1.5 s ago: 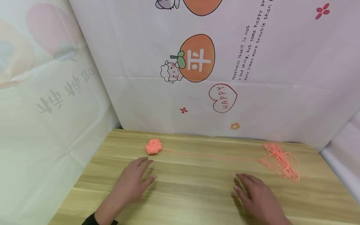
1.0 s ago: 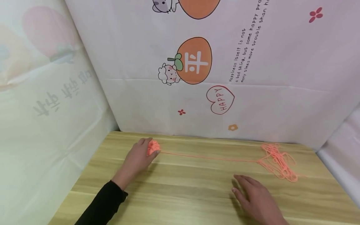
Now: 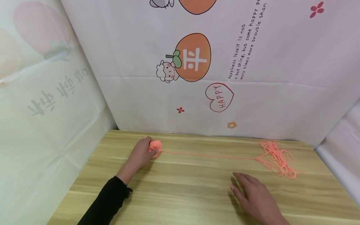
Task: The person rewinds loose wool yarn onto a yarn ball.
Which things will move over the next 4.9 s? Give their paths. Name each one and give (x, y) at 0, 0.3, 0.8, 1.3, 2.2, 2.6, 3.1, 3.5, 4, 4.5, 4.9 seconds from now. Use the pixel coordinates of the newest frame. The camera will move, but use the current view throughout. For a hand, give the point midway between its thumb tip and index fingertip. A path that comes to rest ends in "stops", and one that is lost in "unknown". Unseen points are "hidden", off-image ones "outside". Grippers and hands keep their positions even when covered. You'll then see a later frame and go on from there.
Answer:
coral yarn ball: (155, 148) (160, 148) (173, 162) (179, 167) (178, 165) (176, 160) (176, 162) (181, 171) (186, 180) (191, 189) (193, 190)
left hand: (160, 148) (165, 149) (180, 164) (185, 170) (185, 166) (183, 161) (182, 162) (188, 171) (191, 178) (193, 185) (193, 187)
right hand: (235, 181) (234, 180) (232, 182) (229, 175) (185, 177) (188, 180) (191, 181) (195, 181) (199, 176) stops

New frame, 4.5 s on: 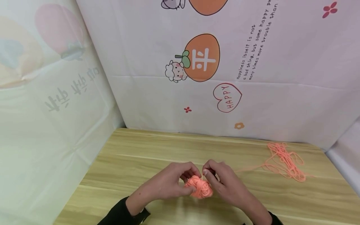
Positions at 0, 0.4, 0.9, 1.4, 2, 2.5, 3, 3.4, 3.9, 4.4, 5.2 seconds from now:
coral yarn ball: (199, 187) (201, 187) (202, 186) (196, 169) (192, 162) (192, 164) (192, 170) (193, 178) (197, 186) (200, 190) (201, 184)
left hand: (201, 184) (201, 185) (198, 182) (194, 169) (190, 163) (192, 163) (194, 170) (196, 178) (198, 185) (199, 187) (198, 181)
right hand: (207, 174) (207, 173) (203, 177) (200, 177) (200, 181) (201, 183) (204, 181) (204, 179) (206, 177) (207, 176) (199, 183)

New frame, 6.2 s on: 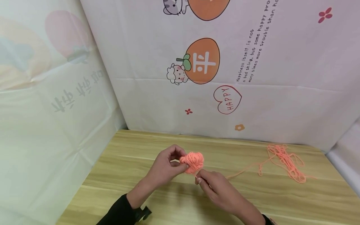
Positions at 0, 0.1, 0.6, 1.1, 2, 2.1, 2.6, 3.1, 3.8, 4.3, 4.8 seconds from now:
coral yarn ball: (192, 162) (192, 162) (193, 168) (192, 173) (198, 190) (198, 190) (201, 191) (201, 187) (198, 172) (193, 161) (193, 164)
left hand: (190, 162) (190, 161) (192, 167) (193, 171) (197, 186) (197, 186) (198, 187) (197, 184) (194, 171) (190, 161) (192, 163)
right hand: (200, 182) (200, 183) (202, 183) (203, 182) (206, 177) (206, 176) (206, 176) (206, 176) (201, 179) (201, 182) (203, 182)

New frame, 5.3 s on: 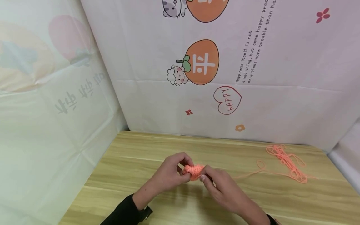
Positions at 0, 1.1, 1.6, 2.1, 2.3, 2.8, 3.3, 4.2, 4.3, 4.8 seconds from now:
coral yarn ball: (194, 172) (203, 193) (204, 191) (204, 186) (203, 181) (199, 169) (195, 163) (195, 169) (195, 169) (195, 175)
left hand: (194, 171) (200, 189) (199, 186) (199, 182) (198, 178) (195, 168) (192, 163) (193, 169) (193, 170) (194, 174)

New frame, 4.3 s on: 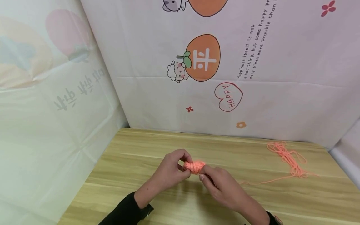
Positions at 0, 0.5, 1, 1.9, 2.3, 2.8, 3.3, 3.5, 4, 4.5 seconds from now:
coral yarn ball: (195, 167) (196, 173) (198, 179) (202, 189) (203, 189) (202, 183) (201, 170) (199, 166) (194, 160) (196, 165)
left hand: (193, 167) (195, 172) (196, 177) (198, 185) (199, 185) (197, 180) (196, 169) (194, 166) (191, 161) (193, 165)

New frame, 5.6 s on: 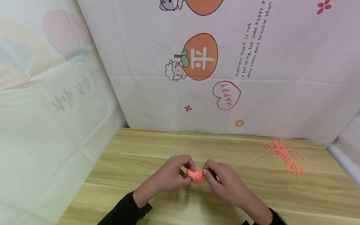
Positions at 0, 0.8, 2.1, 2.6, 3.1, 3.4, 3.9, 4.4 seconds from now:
coral yarn ball: (196, 176) (202, 187) (199, 171) (194, 160) (195, 165) (195, 167) (194, 173) (196, 180)
left hand: (195, 175) (198, 183) (196, 169) (192, 160) (193, 165) (193, 167) (193, 172) (195, 179)

